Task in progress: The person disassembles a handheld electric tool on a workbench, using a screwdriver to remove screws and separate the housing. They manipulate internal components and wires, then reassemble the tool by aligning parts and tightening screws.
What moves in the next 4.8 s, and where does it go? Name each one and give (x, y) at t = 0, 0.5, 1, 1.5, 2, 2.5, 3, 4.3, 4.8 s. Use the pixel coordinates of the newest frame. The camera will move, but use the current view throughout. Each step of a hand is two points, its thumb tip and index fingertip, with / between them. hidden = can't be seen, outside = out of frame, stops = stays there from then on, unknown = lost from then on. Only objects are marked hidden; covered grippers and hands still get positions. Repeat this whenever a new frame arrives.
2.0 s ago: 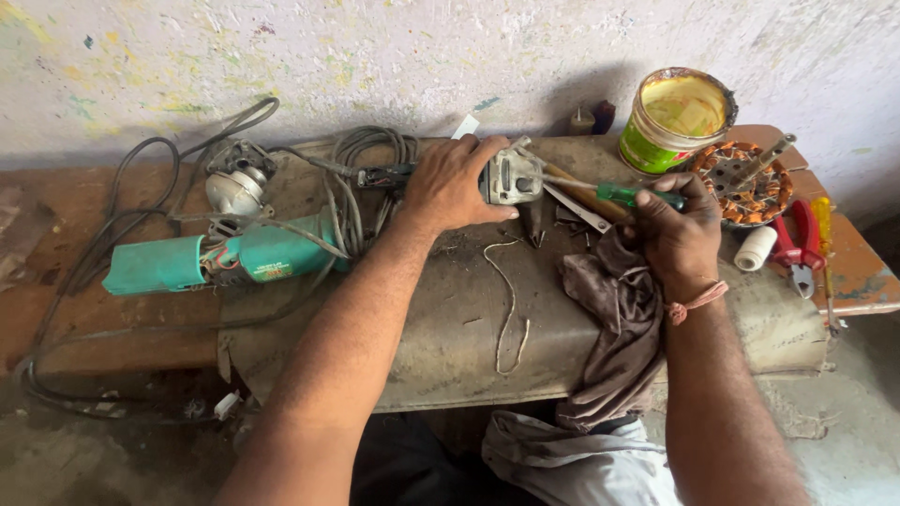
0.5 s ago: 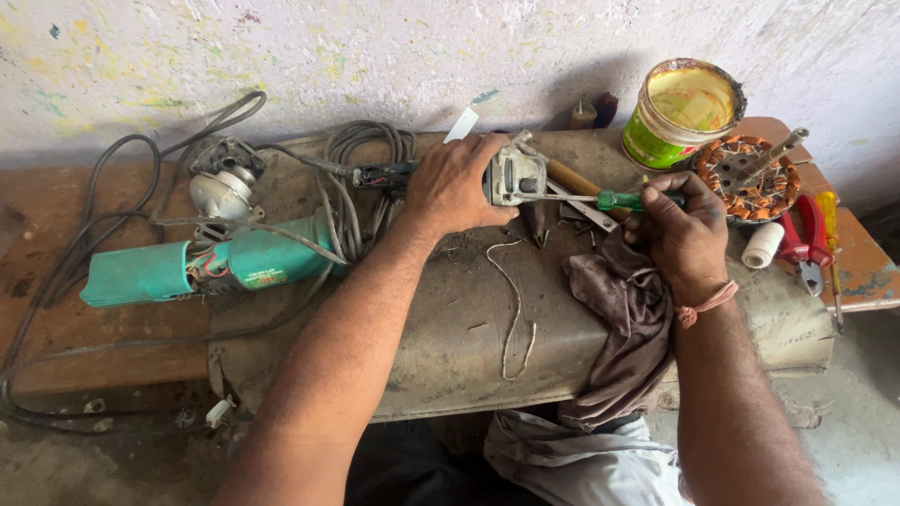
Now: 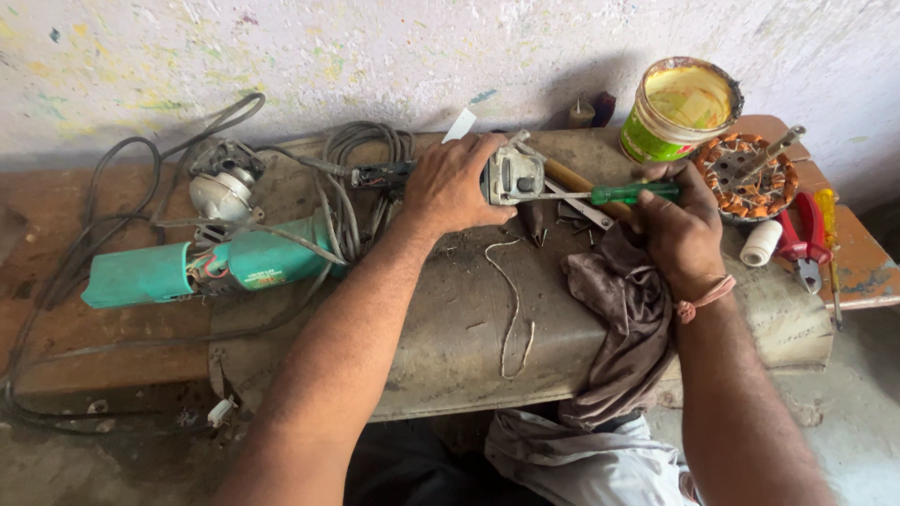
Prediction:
right hand: (643, 195)/(649, 181) (637, 187)/(637, 174) (633, 188)/(634, 178) (635, 187)/(637, 174) (628, 184)/(627, 179) (630, 192)/(636, 177) (624, 184)/(623, 178) (624, 188)/(624, 182) (627, 198)/(629, 181)

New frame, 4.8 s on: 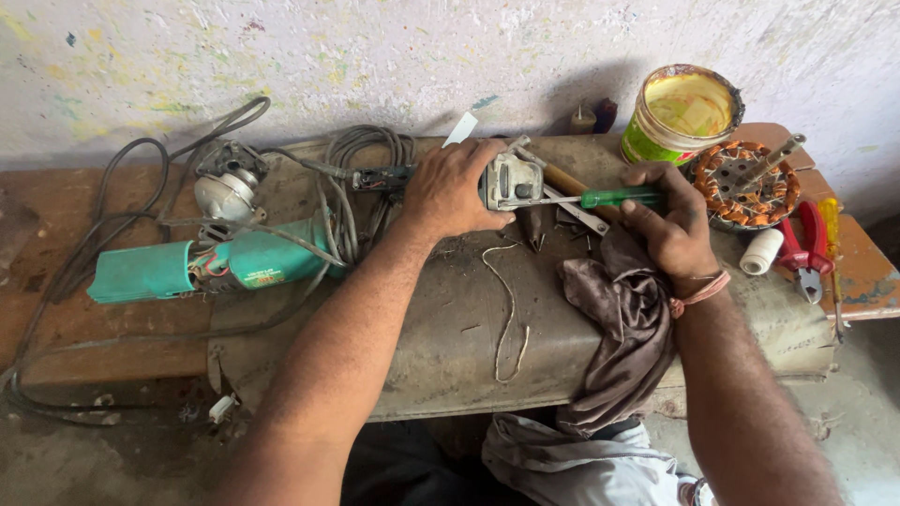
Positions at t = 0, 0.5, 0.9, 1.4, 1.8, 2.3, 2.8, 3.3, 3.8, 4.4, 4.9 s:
dark angle grinder with metal gear head: (470, 181) (471, 182) (472, 183) (468, 184) (469, 187) (468, 194) (458, 212) (460, 202) (460, 197) stops
green-handled screwdriver: (589, 198) (589, 206) (589, 206) (592, 201) (639, 176) (640, 169) (634, 169) (633, 169) (633, 164) (630, 174) (628, 175)
brown cloth rag: (616, 325) (616, 325) (616, 325) (616, 325) (616, 325) (616, 325) (616, 325) (616, 325) (616, 325) (616, 325) (635, 334)
left hand: (506, 221)/(502, 145) (506, 223)/(501, 145) (506, 222)/(500, 147) (506, 229)/(498, 146) (507, 219)/(477, 172) (496, 243)/(473, 158) (507, 261)/(467, 182) (535, 255)/(471, 177) (534, 242)/(479, 168) (589, 246)/(582, 234) (637, 317)/(626, 293)
right hand: (628, 204)/(631, 188) (623, 199)/(621, 191) (625, 198)/(623, 195) (645, 194)/(640, 193) (695, 179)/(689, 185) (692, 170)/(686, 178) (687, 168)/(682, 175) (683, 170)/(680, 176) (667, 177)/(673, 180) (657, 178)/(669, 176) (660, 174)/(673, 177)

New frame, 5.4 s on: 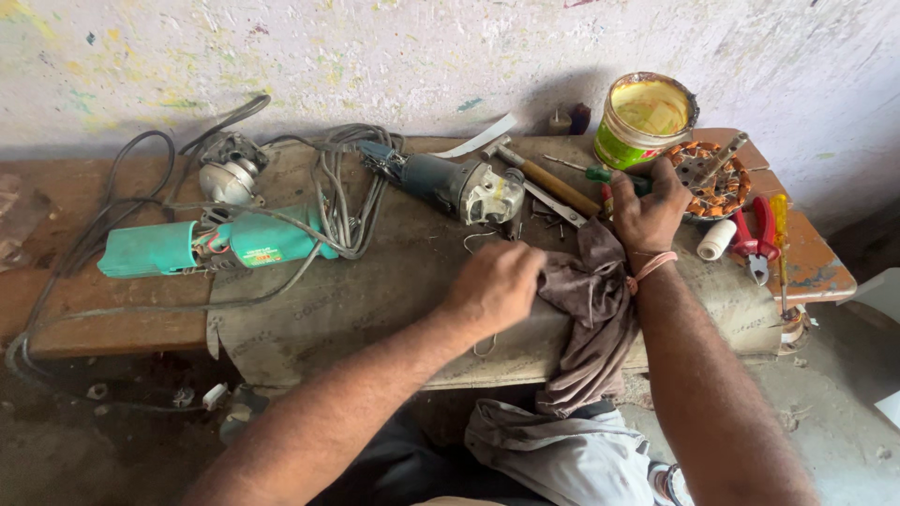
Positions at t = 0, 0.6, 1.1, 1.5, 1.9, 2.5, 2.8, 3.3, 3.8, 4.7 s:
piece of white string: (487, 346) (487, 346) (487, 346) (487, 346) (487, 346) (487, 346) (487, 346) (487, 346) (487, 346) (509, 286)
small metal screw: hidden hidden (529, 216) (472, 206) (482, 237) hidden hidden hidden hidden hidden
left hand: (534, 268)/(539, 263) (527, 241)/(519, 246) (525, 222)/(527, 214) (471, 211)/(474, 192) (471, 243)/(474, 224) (480, 249)/(492, 239) (487, 248)/(486, 245) (496, 241)/(486, 245) (490, 238)/(488, 237) (506, 230)/(505, 222)

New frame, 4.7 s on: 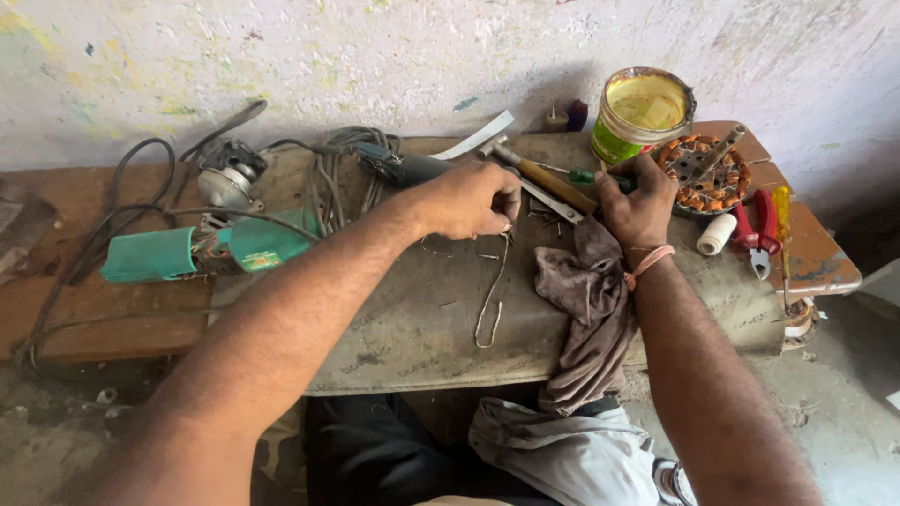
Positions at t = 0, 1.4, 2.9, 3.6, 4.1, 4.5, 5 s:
dark angle grinder with metal gear head: (429, 171) (429, 171) (429, 171) (429, 171) (454, 183) (430, 188) (420, 192)
green-handled screwdriver: (581, 176) (581, 178) (584, 180) (582, 179) (587, 156) (563, 197) (557, 222)
piece of white string: (498, 278) (477, 284) stops
left hand: (501, 226)/(500, 218) (500, 158)/(503, 158) (502, 179)/(506, 173) (482, 178)/(480, 170) (500, 221)/(482, 166) (510, 205)/(479, 175) (509, 206)/(474, 172)
right hand: (603, 175)/(616, 174) (605, 177)/(615, 177) (607, 179)/(617, 179) (605, 179)/(615, 179) (614, 166)/(623, 163) (597, 213)/(600, 196) (588, 244)/(591, 225)

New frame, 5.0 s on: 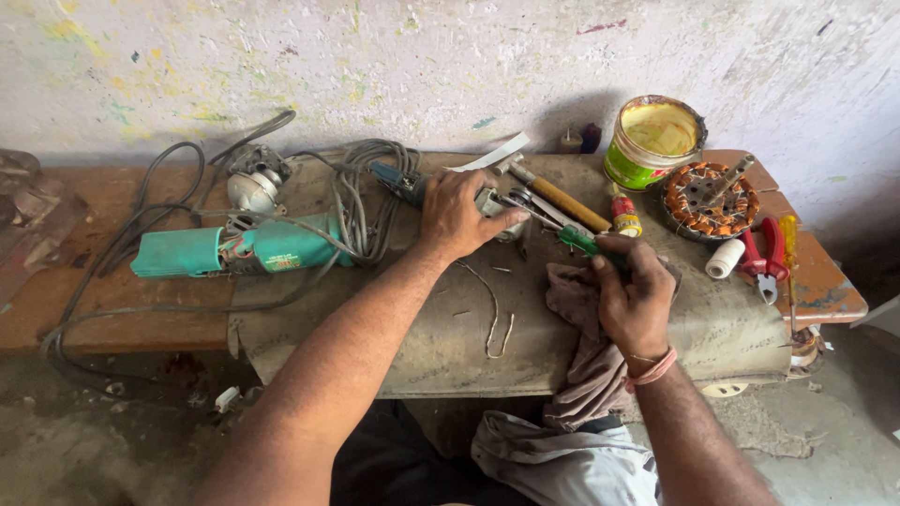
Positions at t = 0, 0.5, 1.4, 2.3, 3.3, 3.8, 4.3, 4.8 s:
green-handled screwdriver: (571, 236) (567, 235) (566, 224) (567, 227) (568, 218) (567, 216) (566, 222) (566, 224)
left hand: (524, 219)/(491, 185) (524, 220)/(491, 188) (524, 219)/(494, 187) (519, 241)/(480, 158) stops
right hand: (600, 258)/(604, 240) (599, 260)/(602, 242) (583, 235)/(603, 218) (568, 234)/(589, 213) (567, 223)/(589, 210) (569, 226)/(588, 216) (567, 232)/(583, 216) (571, 234)/(585, 217)

